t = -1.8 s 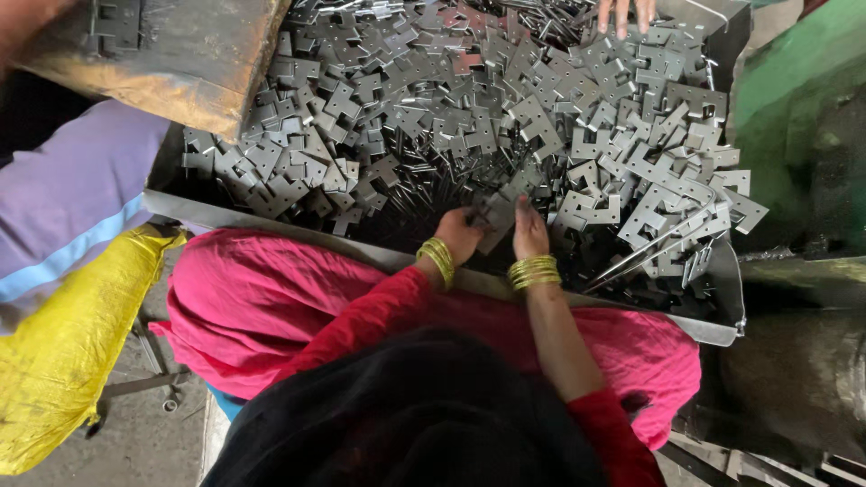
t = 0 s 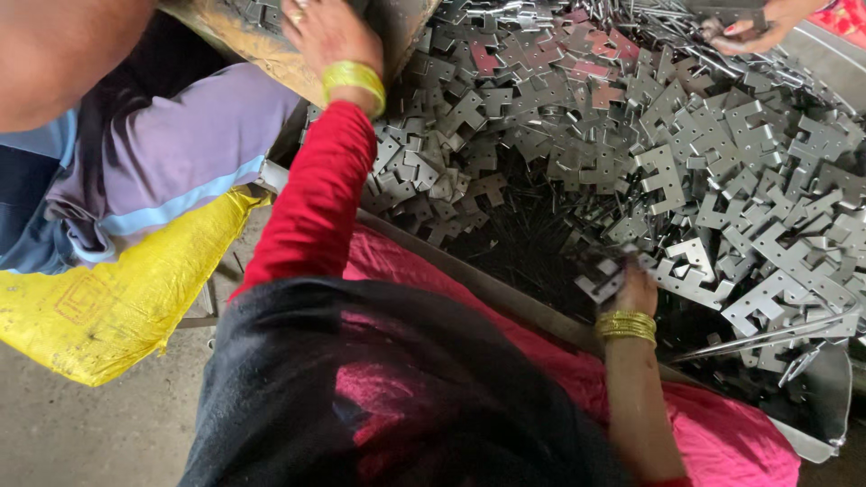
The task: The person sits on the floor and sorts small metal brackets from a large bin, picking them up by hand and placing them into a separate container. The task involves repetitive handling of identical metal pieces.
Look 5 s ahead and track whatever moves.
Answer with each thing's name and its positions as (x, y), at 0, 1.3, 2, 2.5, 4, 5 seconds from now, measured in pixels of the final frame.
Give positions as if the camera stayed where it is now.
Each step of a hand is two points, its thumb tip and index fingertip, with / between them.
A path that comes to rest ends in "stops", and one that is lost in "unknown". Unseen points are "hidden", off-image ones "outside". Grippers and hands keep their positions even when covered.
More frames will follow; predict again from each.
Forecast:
steel hinge: (602, 275) (626, 263) (594, 238) hidden outside outside
steel hinge: hidden hidden hidden hidden (619, 274) (596, 246)
right hand: (627, 253)/(620, 250) (589, 242)/(580, 244) (686, 292)/(686, 281) (596, 280)/(602, 271) (611, 263)/(606, 257) (613, 242)/(582, 237)

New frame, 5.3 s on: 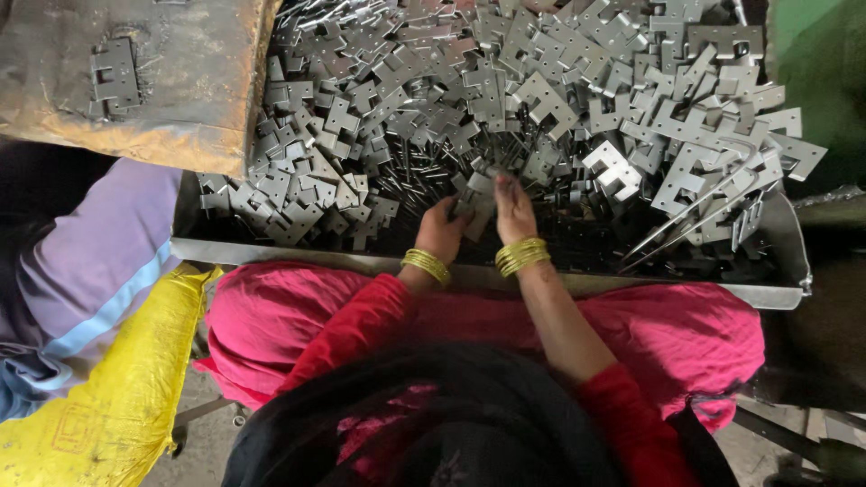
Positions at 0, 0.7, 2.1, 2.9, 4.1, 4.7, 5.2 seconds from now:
steel hinge: (476, 203) (338, 97) (119, 49) stops
steel hinge: hidden (602, 165) (586, 163) (529, 193) (469, 190) (252, 50) (185, 27)
left hand: (469, 209)/(466, 193) (348, 136)/(333, 126) (439, 171)/(433, 162) (440, 180)/(441, 168) (464, 203)/(450, 174) (251, 73)/(230, 46) (244, 65)/(186, 30)
right hand: (511, 179)/(514, 175) (591, 170)/(600, 158) (574, 167)/(590, 165) (552, 175)/(558, 168) (564, 135)/(573, 118) (526, 202)/(560, 167) (553, 179)/(564, 167)

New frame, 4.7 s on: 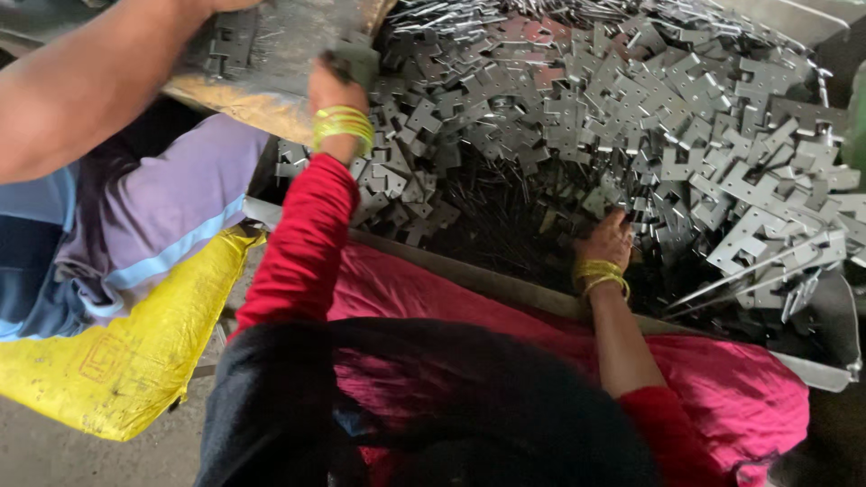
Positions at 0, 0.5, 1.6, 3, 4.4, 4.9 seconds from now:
steel hinge: (352, 61) (301, 33) (243, 35) hidden hidden hidden
steel hinge: hidden hidden hidden (554, 232) (361, 79) (279, 44)
left hand: (345, 81)/(333, 55) (342, 73)/(301, 35) (467, 180)/(466, 180) (501, 198)/(496, 183) (366, 101)/(352, 95) (544, 192)/(544, 176)
right hand: (572, 241)/(612, 213) (603, 224)/(615, 214) (577, 222)/(599, 205) (562, 216)/(554, 219) (611, 251)/(620, 231) (650, 234)/(659, 226)

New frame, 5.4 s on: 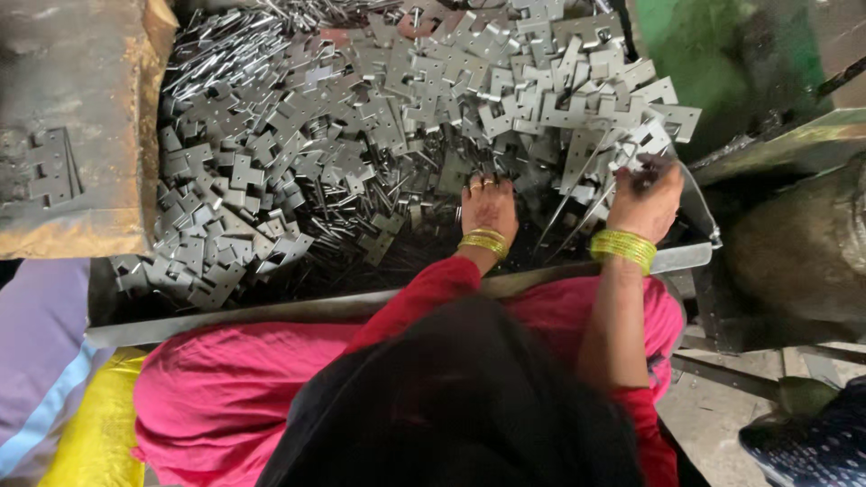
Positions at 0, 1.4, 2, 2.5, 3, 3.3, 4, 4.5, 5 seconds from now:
long bent metal rod: (585, 187) (637, 81) (556, 137) (516, 138) (423, 188) (498, 132) (489, 198) stops
left hand: (508, 204)/(506, 186) (578, 134)/(559, 87) (460, 165)/(472, 138) (442, 147)/(456, 121) (367, 204)/(383, 169) (390, 199)/(388, 183) (473, 204)/(469, 199) (369, 257)/(351, 249) (296, 241)/(295, 229)
right hand: (602, 172)/(635, 159) (731, 181)/(735, 171) (604, 176)/(634, 137) (531, 159)/(518, 130) (444, 209)/(433, 189) (542, 149)/(533, 124) (537, 161)/(551, 144) (408, 181)/(412, 186) (388, 195)/(409, 193)

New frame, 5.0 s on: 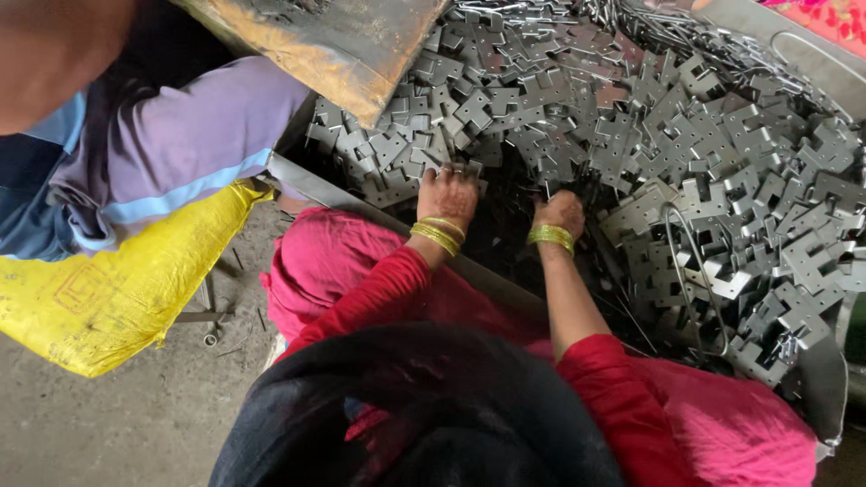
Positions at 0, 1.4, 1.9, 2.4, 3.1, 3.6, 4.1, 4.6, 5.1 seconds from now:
steel hinge: hidden (509, 200) (488, 134) hidden hidden hidden hidden hidden hidden
steel hinge: hidden hidden hidden hidden hidden (721, 199) (601, 252) (591, 237) (480, 94)
left hand: (466, 189)/(468, 178) (499, 213)/(492, 188) (464, 148)/(460, 127) unknown
right hand: (538, 199)/(555, 208) (529, 187)/(518, 183) (609, 261)/(622, 252) (591, 216)/(590, 200) (519, 206)/(533, 203) (685, 198)/(694, 199) (599, 239)/(594, 229) (601, 231)/(572, 221) (618, 220)/(623, 203)

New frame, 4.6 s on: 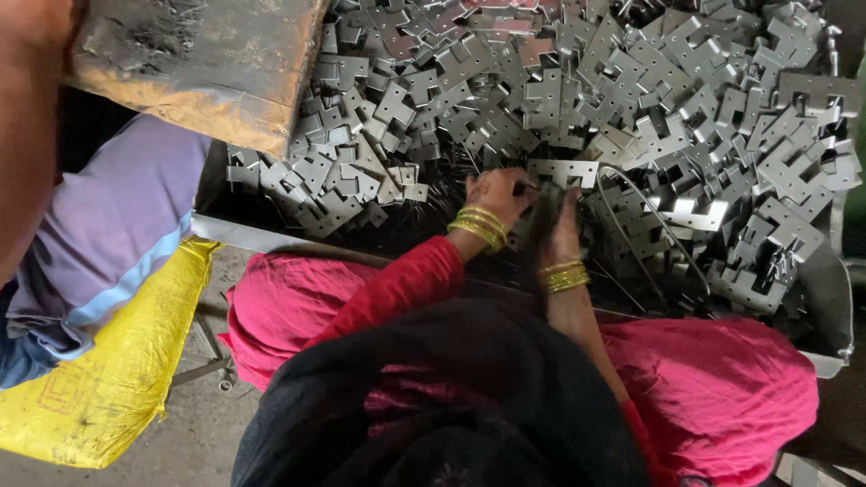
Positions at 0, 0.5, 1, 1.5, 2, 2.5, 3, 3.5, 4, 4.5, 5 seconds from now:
steel hinge: (541, 216) (371, 94) (211, 34) (211, 34) (211, 34) (211, 34) (211, 34) (211, 34) (211, 34) hidden hidden
steel hinge: hidden hidden hidden hidden (647, 197) (549, 227) (532, 211) (499, 203) (460, 194) (349, 18) (316, 19)
steel hinge: hidden hidden hidden hidden hidden hidden hidden hidden hidden (651, 171) (629, 197)
left hand: (530, 195)/(525, 170) (373, 114)/(365, 111) (362, 133)/(337, 103) (415, 154)/(412, 134) (481, 177)/(480, 172) (468, 197)/(464, 189) (461, 198)/(456, 191) (484, 225)/(461, 200) (456, 202)/(447, 188) (338, 48)/(325, 32) (297, 36)/outside
right hand: (566, 194)/(535, 188) (582, 177)/(584, 157) (587, 175)/(596, 147) (496, 181)/(494, 169) (619, 199)/(638, 187) (565, 211)/(561, 198) (518, 218)/(528, 217) (496, 204)/(490, 198) (555, 213)/(562, 181) (679, 169)/(667, 152) (475, 172)/(484, 170)

